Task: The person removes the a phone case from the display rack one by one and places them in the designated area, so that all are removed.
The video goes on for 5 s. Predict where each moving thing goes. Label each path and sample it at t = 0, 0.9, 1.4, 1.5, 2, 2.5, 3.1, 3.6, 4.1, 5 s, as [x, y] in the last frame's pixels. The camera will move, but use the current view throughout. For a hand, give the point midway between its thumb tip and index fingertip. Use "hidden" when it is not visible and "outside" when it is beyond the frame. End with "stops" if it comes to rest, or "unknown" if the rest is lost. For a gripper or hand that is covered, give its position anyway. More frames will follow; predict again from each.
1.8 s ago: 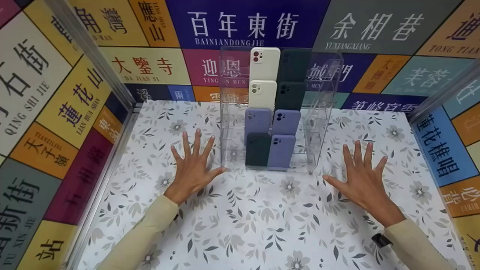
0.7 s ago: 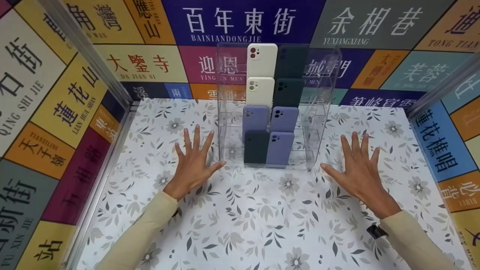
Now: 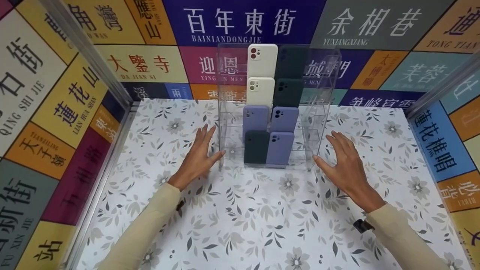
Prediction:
purple phone case: [280, 149] [280, 149] [280, 149] [280, 149] [281, 147] [281, 147] [274, 154] [256, 169] [243, 178] [229, 195]
left hand: [225, 135] [227, 125] [228, 120] stops
right hand: [326, 143] [310, 138] [296, 139] [295, 139] [296, 133] [298, 134] [291, 143] [271, 153] [257, 158] [243, 171]

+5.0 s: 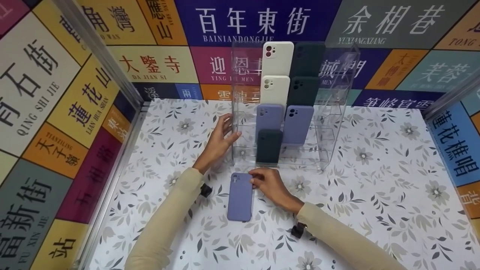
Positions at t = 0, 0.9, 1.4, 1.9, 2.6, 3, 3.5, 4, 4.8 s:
dark green phone case: [269, 146] [269, 146] [269, 146] [269, 146] [269, 146] [271, 148] [285, 147] [287, 160] [285, 174]
right hand: [253, 173] [262, 168] [278, 157] [287, 141] [285, 132] [286, 135] [301, 135] [304, 147] [301, 157]

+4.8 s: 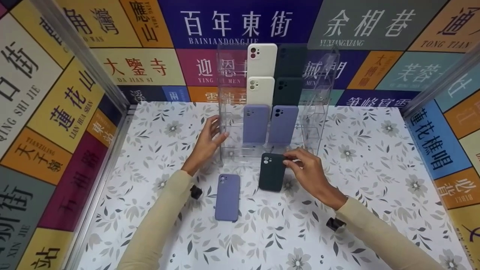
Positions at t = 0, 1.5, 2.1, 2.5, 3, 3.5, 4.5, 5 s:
dark green phone case: [272, 173] [254, 197] [249, 197] stops
right hand: [288, 156] [268, 172] [262, 172] [264, 171] [284, 157] [302, 143] [303, 113] [299, 107]

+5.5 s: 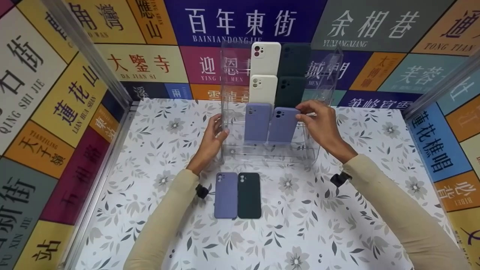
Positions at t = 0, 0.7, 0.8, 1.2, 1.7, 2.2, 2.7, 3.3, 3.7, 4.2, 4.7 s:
purple phone case: [283, 124] [299, 126] [301, 128] [301, 146] [299, 165] [291, 183] [283, 193] [275, 196] [271, 197] stops
right hand: [301, 108] [319, 109] [320, 112] [320, 128] [317, 144] [304, 159] [295, 168] [286, 171] [283, 173] [280, 171] [283, 169]

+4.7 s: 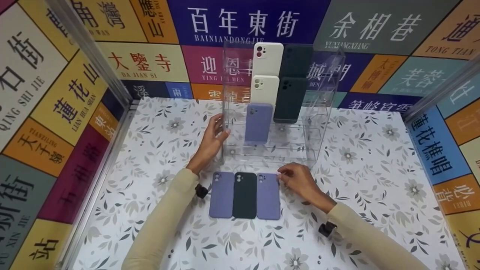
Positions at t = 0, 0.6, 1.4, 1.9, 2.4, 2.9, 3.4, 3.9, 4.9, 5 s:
purple phone case: [259, 122] [259, 122] [259, 122] [259, 122] [259, 122] [258, 122] [258, 124] [272, 122] [285, 154] [286, 157]
right hand: [284, 170] [295, 157] [297, 126] [289, 112] [277, 106] [273, 105] [275, 106] [291, 104] [303, 136] [304, 138]

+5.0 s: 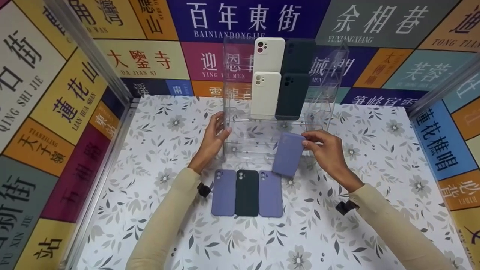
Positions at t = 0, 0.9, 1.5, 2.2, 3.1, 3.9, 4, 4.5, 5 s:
purple phone case: [288, 154] [296, 186] [298, 193] [294, 194] stops
right hand: [307, 135] [311, 160] [309, 168] [305, 169] [305, 171] [316, 154] [318, 151] [328, 135] [337, 118]

